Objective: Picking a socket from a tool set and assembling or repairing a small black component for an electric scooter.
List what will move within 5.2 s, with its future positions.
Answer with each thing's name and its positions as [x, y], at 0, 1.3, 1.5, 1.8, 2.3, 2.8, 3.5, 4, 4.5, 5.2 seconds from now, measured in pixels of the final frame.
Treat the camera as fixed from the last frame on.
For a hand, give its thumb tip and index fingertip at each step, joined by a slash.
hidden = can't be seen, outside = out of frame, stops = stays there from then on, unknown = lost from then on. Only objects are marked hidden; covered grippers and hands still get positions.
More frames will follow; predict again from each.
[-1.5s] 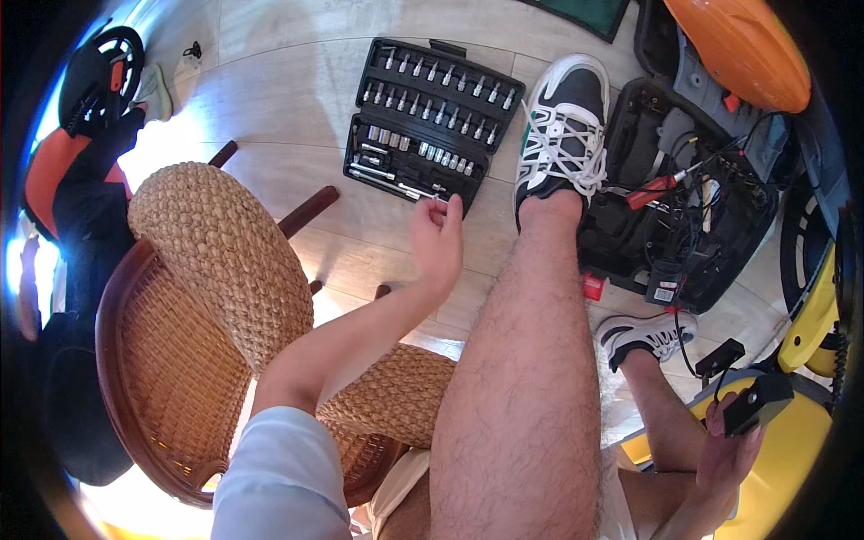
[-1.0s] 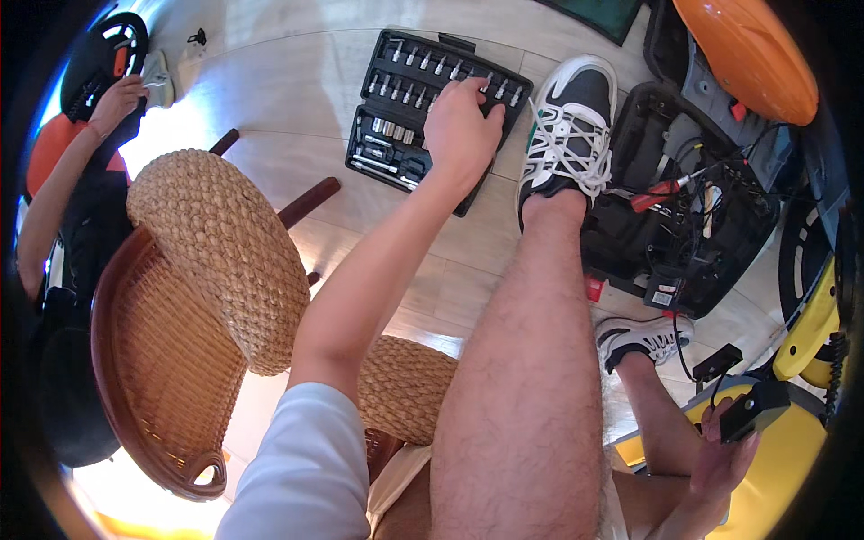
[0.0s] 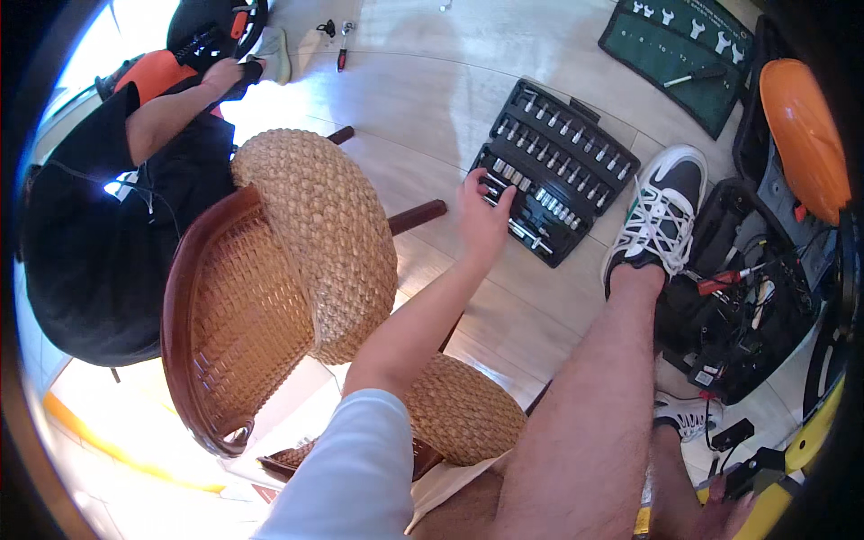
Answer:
left hand: [510, 191]/[483, 174] [500, 186]/[474, 168] [502, 187]/[474, 169] [494, 195]/[463, 177] [488, 196]/[461, 182] [469, 173]/[460, 168] [543, 237]/[529, 221] [535, 253]/[526, 224] [547, 251]/[502, 214] [545, 253]/[499, 213]

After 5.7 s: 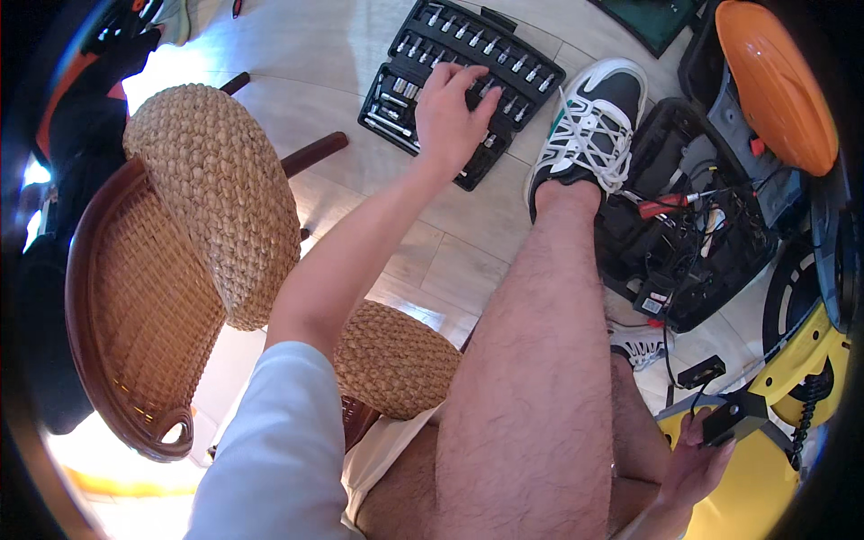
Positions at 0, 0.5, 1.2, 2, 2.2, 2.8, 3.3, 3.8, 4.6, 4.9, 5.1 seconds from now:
small black box component with cable: [734, 418] [733, 421] [731, 421] [731, 421] [726, 428] outside outside outside outside stops
left hand: [496, 93]/[483, 75] [516, 56]/[504, 46] [516, 56]/[510, 50] [538, 67]/[527, 65] [539, 73]/[533, 74] unknown
right hand: [734, 438]/[723, 410] [731, 441]/[723, 408] [731, 440]/[723, 408] [731, 442]/[719, 412] [724, 453]/[716, 423] outside outside outside outside outside outside

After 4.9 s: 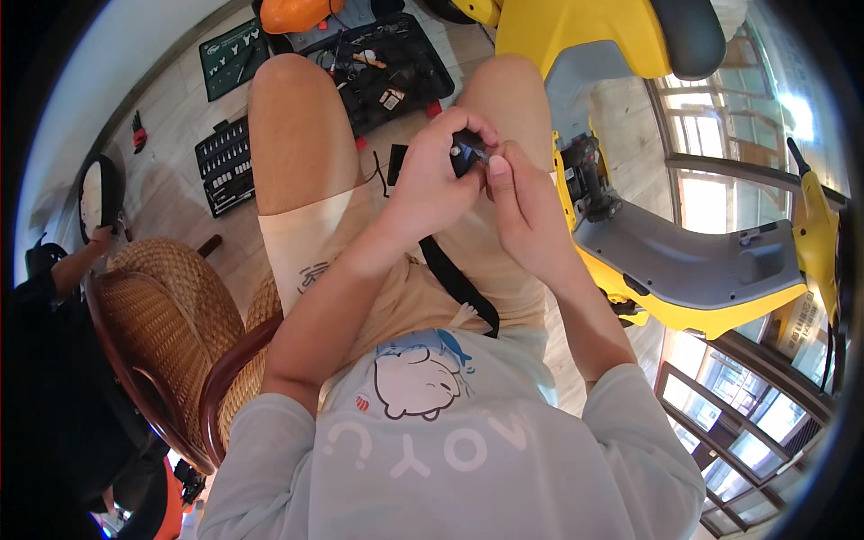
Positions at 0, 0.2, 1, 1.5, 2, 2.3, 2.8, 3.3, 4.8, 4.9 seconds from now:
small black box component with cable: [466, 151] [467, 153] [471, 160] [461, 151] [457, 150] [446, 151] [440, 146] [423, 155] [423, 167] [422, 167]
silver socket bit: [485, 155] [486, 158] [489, 161] [472, 148] [470, 148] [460, 150] [456, 146] [456, 140] [451, 145] [449, 145]
left hand: [480, 165]/[488, 143] [479, 166]/[487, 146] [468, 165]/[482, 145] [453, 158]/[466, 137] [449, 166]/[467, 145] [440, 166]/[454, 142] [448, 174]/[458, 145] [439, 173]/[435, 138] [425, 119]/[452, 133] [426, 120]/[451, 135]
right hand: [493, 162]/[489, 173] [498, 157]/[491, 181] [486, 163]/[484, 194] [478, 155]/[482, 161] [471, 158]/[480, 160] [464, 158]/[468, 151] [456, 153]/[456, 134] [449, 146]/[452, 130] [456, 148]/[453, 157] [456, 148]/[454, 157]

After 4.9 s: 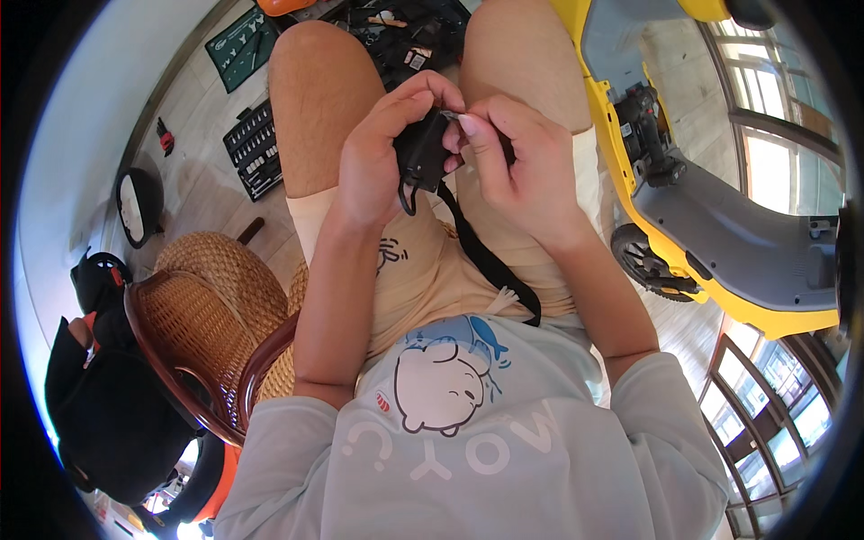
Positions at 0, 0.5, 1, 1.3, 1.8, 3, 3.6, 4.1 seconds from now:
silver socket bit: [455, 117] [451, 119] [454, 116] [456, 117] hidden [452, 102] [469, 100] [465, 106]
left hand: [420, 92]/[455, 104] [429, 102]/[448, 120] [431, 100]/[444, 115] [432, 97]/[443, 113] [438, 91]/[446, 107] [429, 83]/[454, 106] [451, 92]/[463, 108] [455, 94]/[462, 106]
right hand: [463, 120]/[464, 132] [465, 117]/[469, 132] [463, 127]/[467, 122] [463, 126]/[464, 122] [467, 123]/[454, 112] [456, 105]/[454, 108] [460, 110]/[464, 110] [466, 108]/[470, 137]

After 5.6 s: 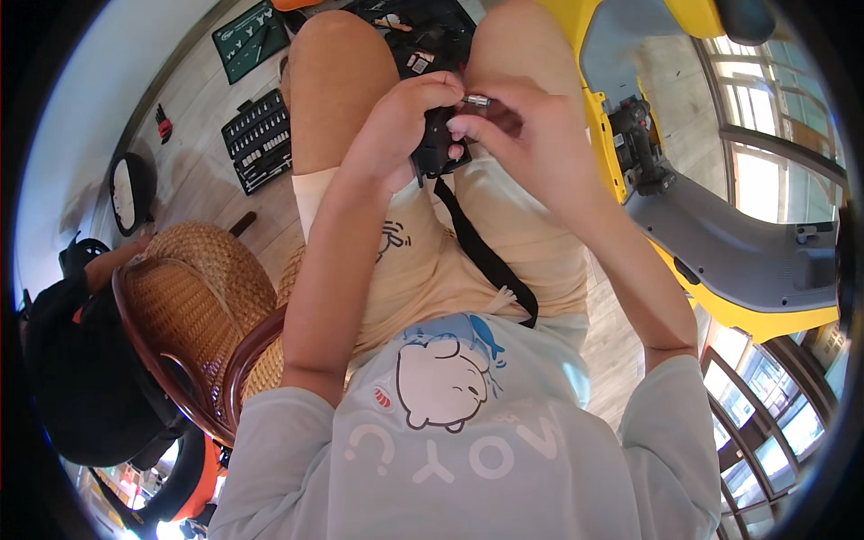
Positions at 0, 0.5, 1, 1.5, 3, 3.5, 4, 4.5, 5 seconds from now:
silver socket bit: [477, 101] [462, 107] [475, 109] hidden [473, 119] [481, 122] [488, 125] [490, 122] [477, 118]
left hand: [458, 90]/[462, 100] [454, 91]/[460, 105] [463, 95]/[467, 110] [489, 104]/[498, 119] [470, 109]/[471, 120] [472, 109]/[475, 121] [471, 108]/[470, 124] [472, 109]/[470, 118] [465, 89]/[475, 115]
right hand: [468, 111]/[474, 114] [469, 109]/[468, 133] [482, 116]/[483, 115] [500, 100]/[506, 124] [486, 123]/[493, 133] [487, 129]/[497, 130] [484, 134]/[499, 131] [484, 127]/[497, 120] [491, 119]/[482, 140]

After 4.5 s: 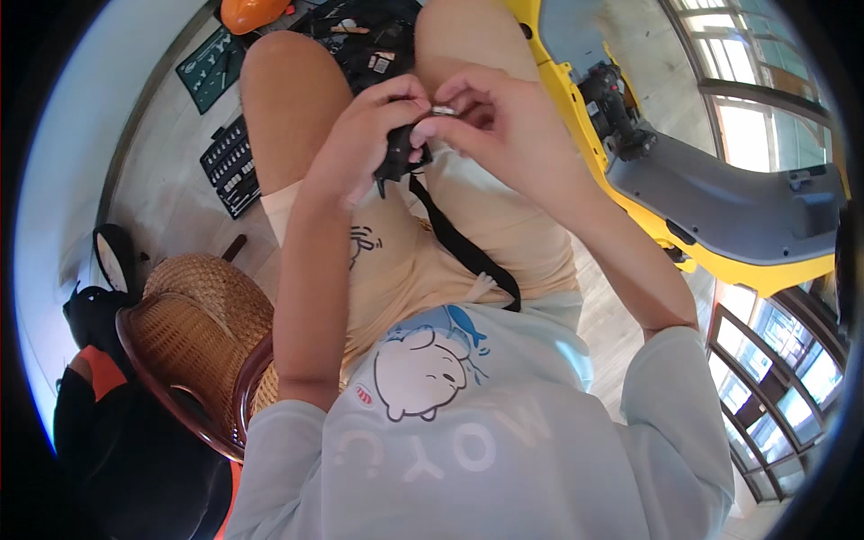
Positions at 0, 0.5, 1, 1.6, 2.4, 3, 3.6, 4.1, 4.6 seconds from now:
silver socket bit: [441, 111] [430, 109] [432, 113] [436, 114] [424, 113] [418, 104] [429, 97] [432, 98] [419, 98]
left hand: [423, 101]/[422, 110] [411, 83]/[426, 106] [414, 92]/[428, 108] [426, 99]/[428, 113] [411, 91]/[425, 108] [402, 98]/[407, 106] [406, 85]/[415, 97] stops
right hand: [436, 117]/[450, 108] [443, 108]/[439, 131] [442, 119]/[442, 125] [435, 125]/[439, 118] [434, 117]/[435, 122] [418, 114]/[418, 119] [429, 102]/[427, 115] [428, 105]/[430, 107] [420, 103]/[430, 124]

